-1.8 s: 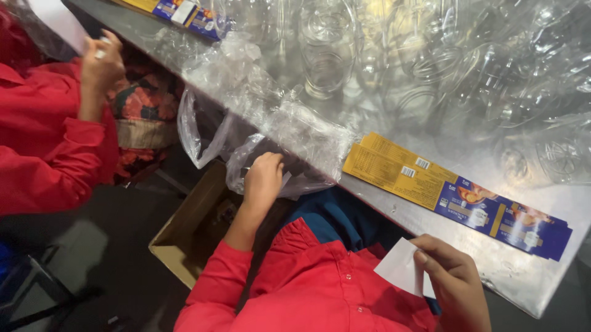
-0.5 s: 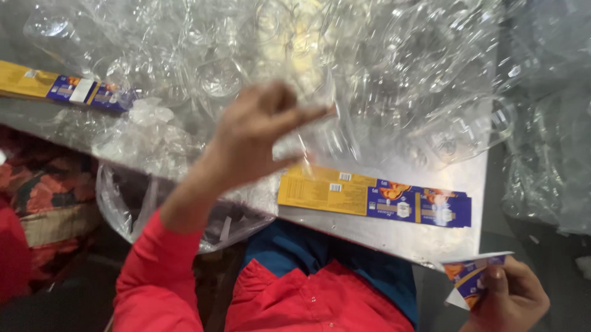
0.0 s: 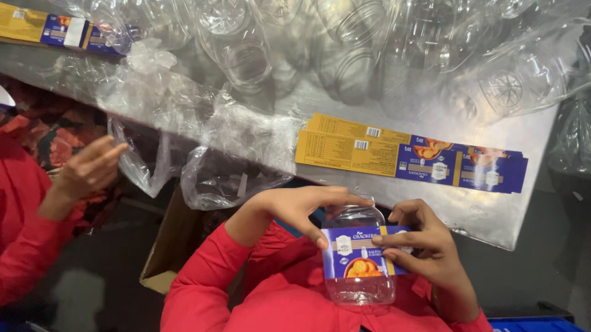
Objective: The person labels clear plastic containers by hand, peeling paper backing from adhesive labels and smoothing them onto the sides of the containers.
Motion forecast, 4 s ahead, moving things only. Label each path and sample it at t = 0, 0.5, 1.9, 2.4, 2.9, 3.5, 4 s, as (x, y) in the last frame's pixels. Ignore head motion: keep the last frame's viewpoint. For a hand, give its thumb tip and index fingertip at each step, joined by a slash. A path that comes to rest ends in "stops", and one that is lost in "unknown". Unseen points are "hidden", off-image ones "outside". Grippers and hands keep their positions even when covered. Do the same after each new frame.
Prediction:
purple and yellow label: (360, 252) (353, 209) (364, 215) (183, 266) hidden hidden hidden
clear plastic jar: (358, 255) (363, 229) (357, 208) (191, 258) hidden hidden hidden
purple and yellow label: (398, 161) (398, 161) (398, 161) (402, 161) (354, 207) (380, 209) (476, 213)
left hand: (322, 249)/(369, 201) (325, 227)/(355, 167) (343, 207)/(336, 172) (262, 197)/(242, 190) (348, 200)/(350, 183) (345, 182)/(351, 188) (365, 165)/(370, 154)
right hand: (386, 257)/(380, 238) (407, 256)/(402, 220) (393, 211)/(412, 171) (362, 171)/(360, 162) (366, 223)/(369, 206) (397, 215)/(388, 203) (540, 224)/(552, 214)

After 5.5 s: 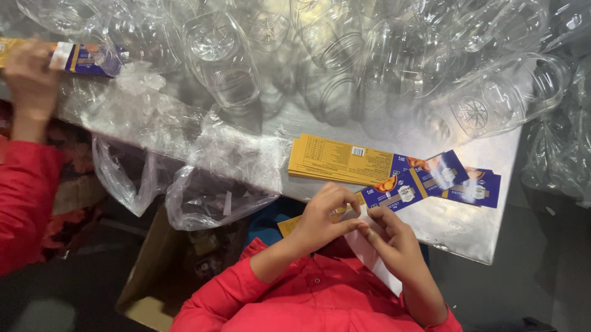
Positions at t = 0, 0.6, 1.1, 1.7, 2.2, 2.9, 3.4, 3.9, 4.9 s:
purple and yellow label: (372, 251) (390, 241) (343, 237) (439, 253) (382, 272) (348, 264) (341, 161) (382, 192) (206, 274)
clear plastic jar: (223, 60) (223, 60) (223, 60) (228, 39) (319, 267) (338, 268) (351, 173) (375, 200) (195, 279)
left hand: (362, 225)/(355, 207) (248, 190)/(251, 191) (330, 229)/(333, 217) (252, 88)/(215, 69) (320, 236)/(331, 200) (309, 271)/(353, 216) (329, 195)/(312, 140) (373, 220)/(354, 164) (226, 227)/(205, 231)
right hand: (365, 231)/(363, 216) (401, 229)/(396, 219) (345, 224)/(338, 208) (439, 240)/(438, 223) (389, 251)/(386, 238) (375, 267)/(367, 247) (362, 244)/(372, 224) (364, 252)/(383, 239) (323, 236)/(309, 220)

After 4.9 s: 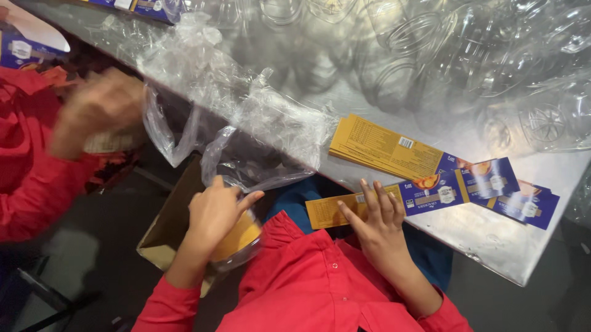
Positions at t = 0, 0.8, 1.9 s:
purple and yellow label: (404, 199) (405, 210) (421, 207)
left hand: (262, 195)/(240, 195) (382, 221)/(387, 207) (389, 213)/(394, 203)
right hand: (355, 224)/(346, 205) (385, 230)/(386, 219) (397, 221)/(398, 210)

